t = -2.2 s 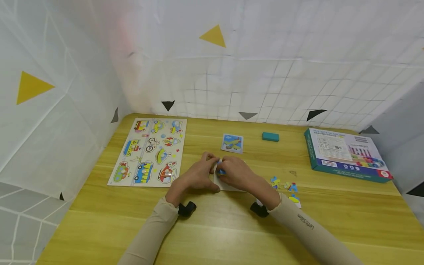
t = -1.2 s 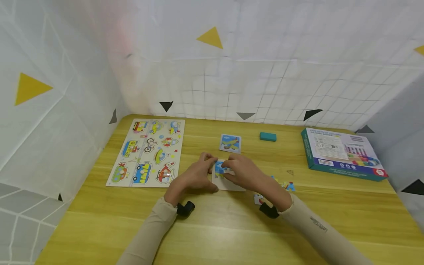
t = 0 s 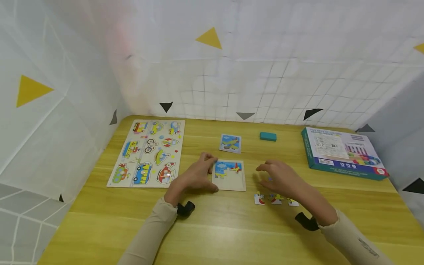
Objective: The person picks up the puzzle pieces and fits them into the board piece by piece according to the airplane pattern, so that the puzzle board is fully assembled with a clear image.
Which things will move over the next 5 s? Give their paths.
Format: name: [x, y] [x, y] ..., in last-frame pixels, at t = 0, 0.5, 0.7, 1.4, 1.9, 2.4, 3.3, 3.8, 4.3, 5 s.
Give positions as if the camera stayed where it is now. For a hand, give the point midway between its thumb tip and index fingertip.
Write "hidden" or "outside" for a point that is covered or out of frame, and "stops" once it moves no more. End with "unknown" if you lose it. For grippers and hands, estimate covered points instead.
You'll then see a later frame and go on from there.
yellow airplane-body jigsaw piece: hidden [273, 181] [273, 181] [273, 180] [268, 177] [261, 176] [247, 172] [241, 173] [236, 173] [229, 173]
right hand: [264, 178] [273, 183] [273, 184] [273, 184] [268, 182] [261, 179] [248, 176] [241, 176] [237, 176] [231, 176]

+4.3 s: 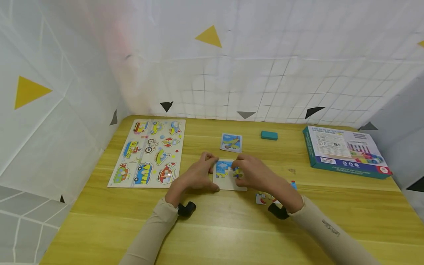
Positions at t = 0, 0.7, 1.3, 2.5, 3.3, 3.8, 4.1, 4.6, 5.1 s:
right hand: [238, 175] [232, 176] [230, 177] [242, 175] [268, 178] [277, 180] [283, 182] [289, 186] [289, 185]

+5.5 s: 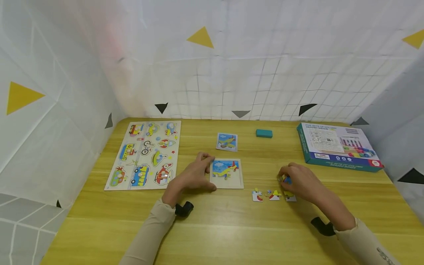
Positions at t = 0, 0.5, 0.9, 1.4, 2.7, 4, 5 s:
mostly blue jigsaw piece: [287, 180] [285, 179] [285, 179] [278, 178] [254, 176] [238, 173] [234, 172]
right hand: [284, 181] [284, 181] [283, 181] [277, 181] [254, 178] [238, 174] [233, 175]

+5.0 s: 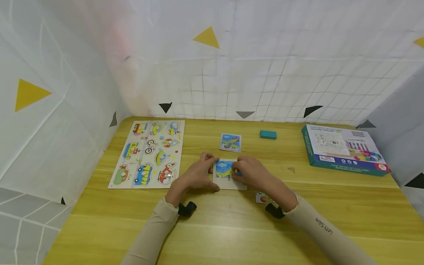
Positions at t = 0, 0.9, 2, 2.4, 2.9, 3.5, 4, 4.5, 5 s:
white and red corner jigsaw piece: [260, 198] [260, 198] [260, 196] [260, 195] [258, 190] [243, 183] [239, 183] [233, 182] [228, 180]
right hand: [237, 176] [238, 176] [260, 196] [261, 197] [261, 193] [245, 187] [239, 186] [233, 184] [228, 183]

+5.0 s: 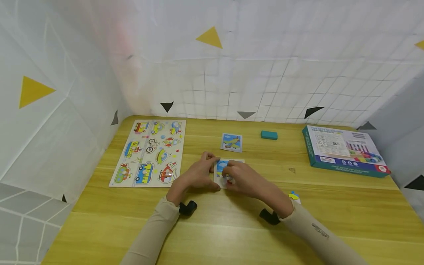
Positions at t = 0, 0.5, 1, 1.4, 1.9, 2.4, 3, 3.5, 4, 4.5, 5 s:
right hand: [229, 182] [225, 183] [222, 183] [222, 185] [223, 181] [241, 181] [270, 187] [284, 193] [279, 198] stops

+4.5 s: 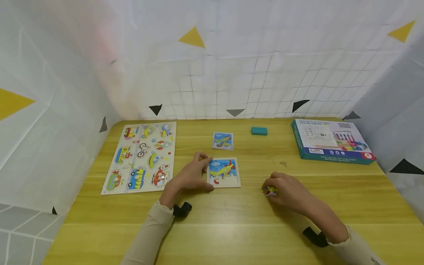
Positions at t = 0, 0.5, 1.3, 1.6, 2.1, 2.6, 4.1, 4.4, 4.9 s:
yellow, white and red jigsaw piece: [271, 191] [270, 191] [260, 187] [255, 186] [248, 183] [239, 180] [224, 180] stops
right hand: [270, 194] [270, 193] [261, 189] [256, 188] [249, 185] [241, 184] [226, 184] stops

